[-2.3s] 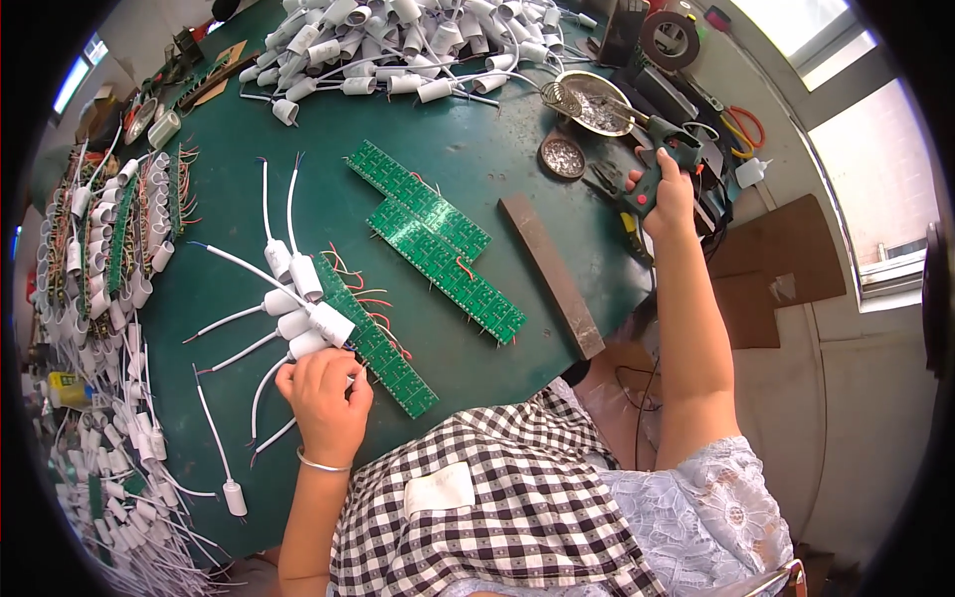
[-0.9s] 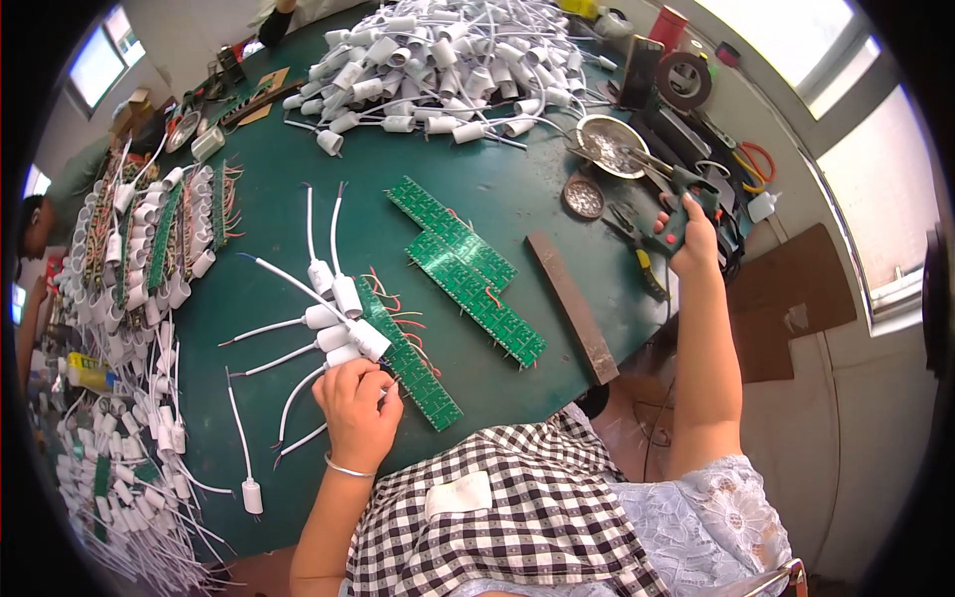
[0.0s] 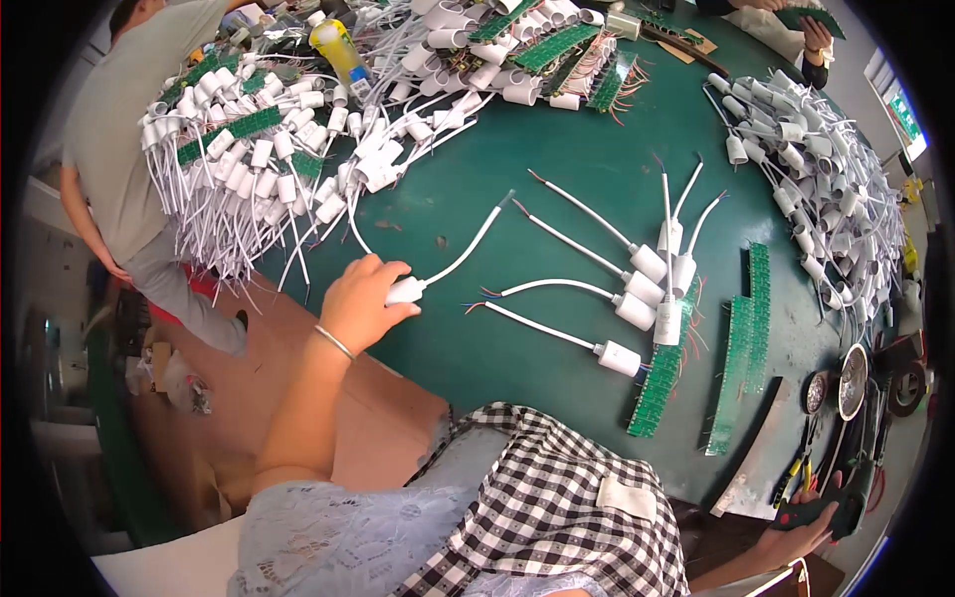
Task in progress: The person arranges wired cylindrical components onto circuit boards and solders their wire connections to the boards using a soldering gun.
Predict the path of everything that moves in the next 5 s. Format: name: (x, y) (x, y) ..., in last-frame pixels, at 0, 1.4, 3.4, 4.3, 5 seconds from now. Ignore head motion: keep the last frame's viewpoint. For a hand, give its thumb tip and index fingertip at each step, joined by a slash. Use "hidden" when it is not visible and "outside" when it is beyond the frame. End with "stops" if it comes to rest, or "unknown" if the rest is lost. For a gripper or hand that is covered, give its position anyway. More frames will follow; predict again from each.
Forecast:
green soldering gun: (848, 500) (745, 456) (673, 508) (691, 511) (675, 509)
white wired cylindrical component: (401, 293) (560, 382) hidden (606, 387) (605, 387)
left hand: (405, 296)/(399, 269) (580, 386)/(586, 377) unknown
right hand: (837, 500)/(843, 475) (715, 487)/(726, 450) (641, 524)/(657, 501) (657, 523)/(671, 492) (642, 524)/(652, 506)

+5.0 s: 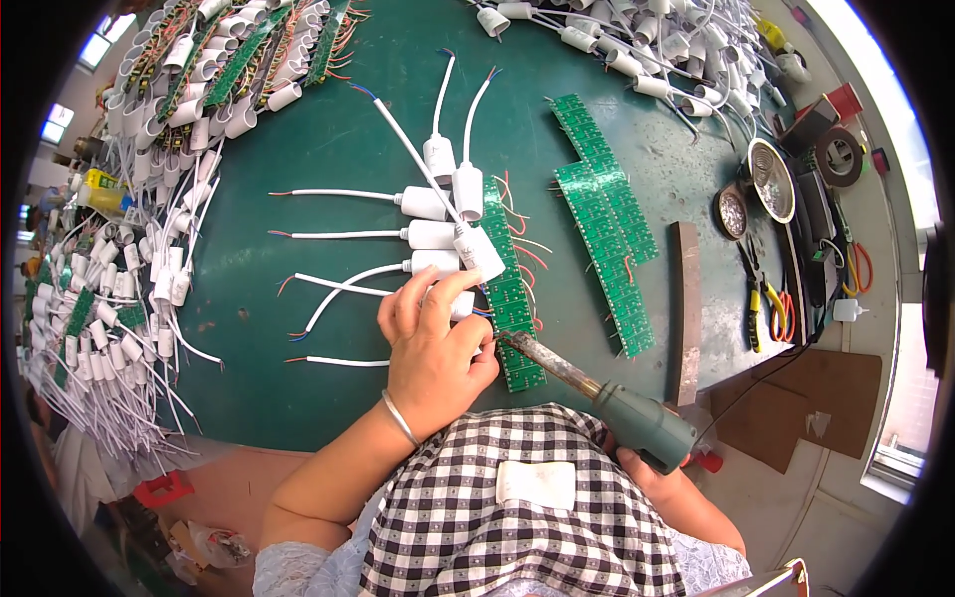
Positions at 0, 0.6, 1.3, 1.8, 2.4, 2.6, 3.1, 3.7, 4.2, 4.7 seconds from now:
green soldering gun: (639, 419) (680, 406) (691, 342) (699, 335) (706, 333) (707, 331) (698, 335) (704, 341) (701, 325) (705, 329)
left hand: (480, 346)/(477, 347) (479, 347)/(475, 345) (479, 344)/(474, 343) (192, 559)/(332, 527) unknown
right hand: (612, 452)/(609, 431) (653, 441)/(644, 390) (672, 386)/(644, 351) (684, 374)/(657, 339) (688, 369)/(663, 328) (689, 367)/(665, 327) (683, 368)/(668, 328) (679, 377)/(664, 338) (685, 359)/(671, 319) (685, 350)/(679, 314)

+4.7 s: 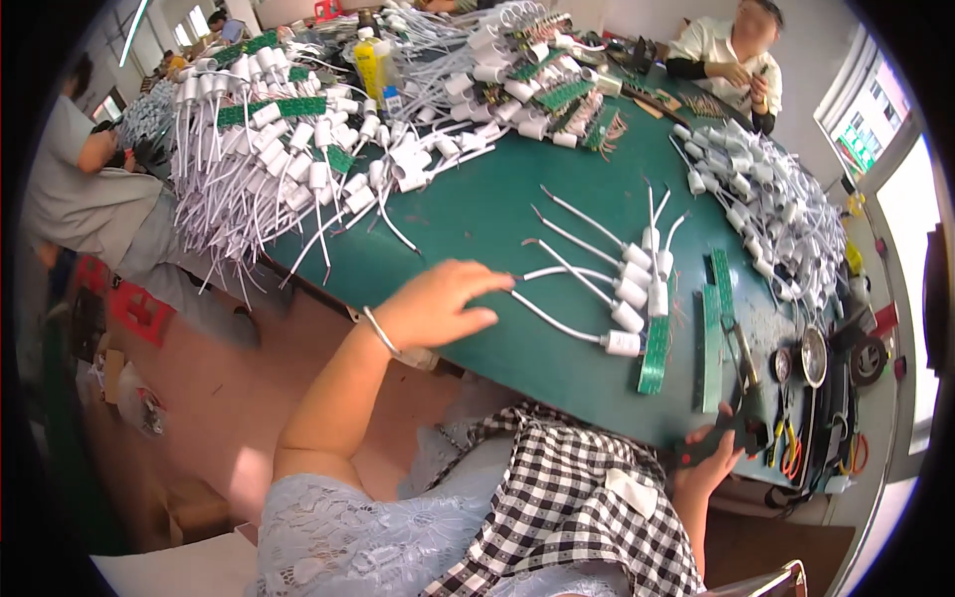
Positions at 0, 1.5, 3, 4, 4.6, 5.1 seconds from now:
green soldering gun: (746, 421) (735, 417) (701, 408) (735, 388) (699, 507) (690, 497)
white wired cylindrical component: (622, 343) (622, 343) (622, 343) (644, 334) (665, 335) (665, 335)
white wired cylindrical component: hidden (575, 376) (606, 414) (559, 367) (586, 378) (594, 384)
left hand: (485, 315)/(502, 283) (614, 376)/(617, 368) (637, 425)/(641, 411) (600, 359)/(604, 350) (617, 366)/(618, 363) (616, 371)/(616, 368)
right hand: (731, 429)/(730, 411) (694, 435)/(694, 417) (644, 426)/(654, 416) (689, 400)/(702, 373) (674, 511)/(684, 484) (662, 503)/(664, 481)

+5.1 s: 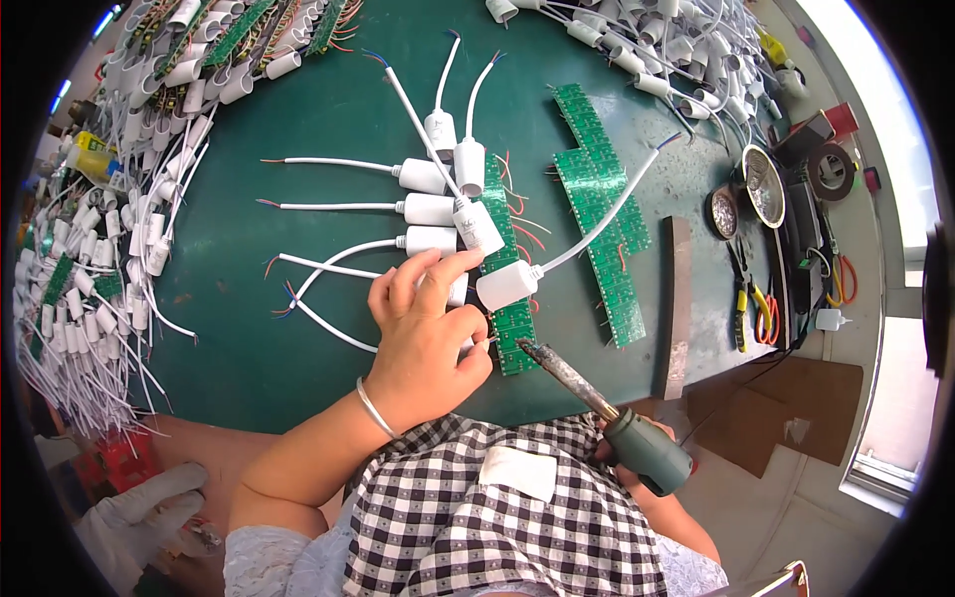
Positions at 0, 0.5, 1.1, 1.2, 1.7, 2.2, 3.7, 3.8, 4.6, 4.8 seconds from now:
green soldering gun: (642, 445) (637, 436) (635, 434) (656, 434) (660, 432) (642, 436) (685, 400) (685, 403) (689, 442) (683, 424)
white wired cylindrical component: hidden hidden hidden hidden hidden hidden hidden hidden (364, 395) (424, 413)
left hand: (470, 344)/(465, 345) (474, 342)/(470, 343) (475, 340)/(471, 341) (476, 340)/(471, 340) (476, 339)/(471, 340) (477, 345)/(472, 346) (250, 249)/(227, 225) (203, 235)/(180, 216) (382, 399)/(384, 349) (441, 419)/(455, 388)
right hand: (607, 463)/(603, 430) (601, 452)/(599, 432) (601, 447)/(601, 426) (609, 450)/(607, 424) (625, 455)/(614, 421) (615, 453)/(616, 417) (634, 414)/(619, 364) (636, 415)/(621, 365) (670, 472)/(645, 411) (667, 452)/(648, 403)

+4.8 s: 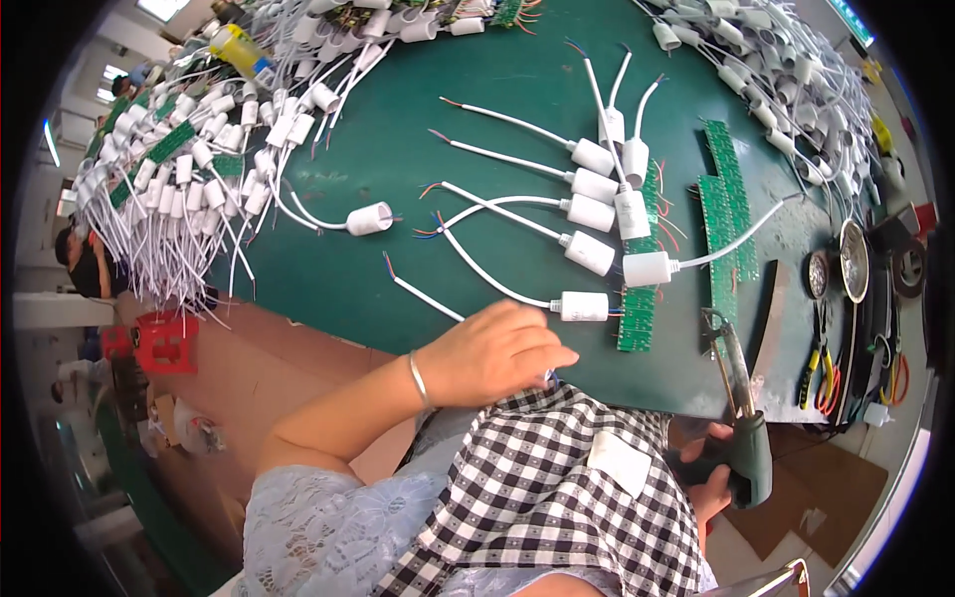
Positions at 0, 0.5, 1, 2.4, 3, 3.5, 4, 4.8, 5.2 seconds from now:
green soldering gun: (748, 452) (733, 467) (726, 469) (692, 464) (703, 467) (694, 471) (692, 466) (736, 477) (797, 463)
white wired cylindrical component: (530, 366) (551, 342) (569, 329) (582, 334) (584, 336) (586, 339) (583, 337) (582, 338) (595, 332)
left hand: (542, 377)/(570, 349) (572, 348)/(576, 335) (583, 349)/(598, 338) (594, 333)/(602, 331) (594, 333)/(602, 328) (592, 339)/(601, 335) (591, 338)/(599, 336) (591, 338)/(600, 334) (609, 339)/(628, 305)
right hand: (729, 472)/(721, 426) (713, 484)/(698, 433) (698, 474)/(690, 445) (659, 470)/(669, 447) (670, 472)/(680, 446) (659, 475)/(663, 455) (655, 476)/(665, 455) (710, 491)/(705, 441) (777, 478)/(774, 435)

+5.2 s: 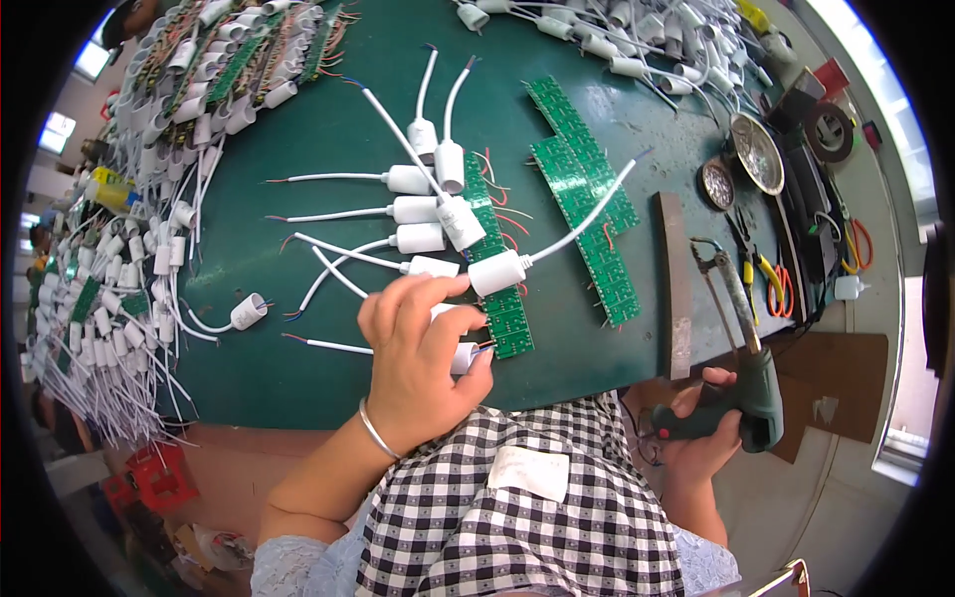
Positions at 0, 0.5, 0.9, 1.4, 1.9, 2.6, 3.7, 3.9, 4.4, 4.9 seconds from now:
green soldering gun: (754, 391) (757, 367) (758, 350) (760, 333) (762, 350) (756, 319) (775, 409) (767, 386) (749, 323) (735, 249)
green circuit board with attached white components: (491, 246) (491, 246) (491, 246) (509, 250) outside hidden hidden hidden hidden hidden
green circuit board strip: (589, 230) (589, 230) (589, 230) (589, 230) (589, 230) (589, 230) (569, 221) (501, 244) (499, 271) (499, 271)
white wired cylindrical component: (249, 310) (249, 310) (249, 310) (249, 310) (249, 310) (249, 310) (249, 310) (249, 310) (249, 310) (385, 346)
bunch of white wired components: hidden (168, 256) (168, 256) (168, 256) (168, 256) (168, 256) (168, 256) (168, 256) (175, 241) (266, 232)
left hand: (477, 357)/(474, 322) (469, 251)/(421, 189) (444, 239)/(452, 155) (422, 244)/(445, 198) (250, 107)/(236, 42) unknown
right hand: (733, 417)/(716, 372) (766, 387)/(753, 337) (774, 384)/(750, 349) (745, 362)/(720, 336) (750, 364)/(740, 335) (737, 341)/(734, 312) (764, 416)/(755, 379) (760, 393)/(749, 357) (737, 339)/(726, 308) (721, 277)/(700, 251)

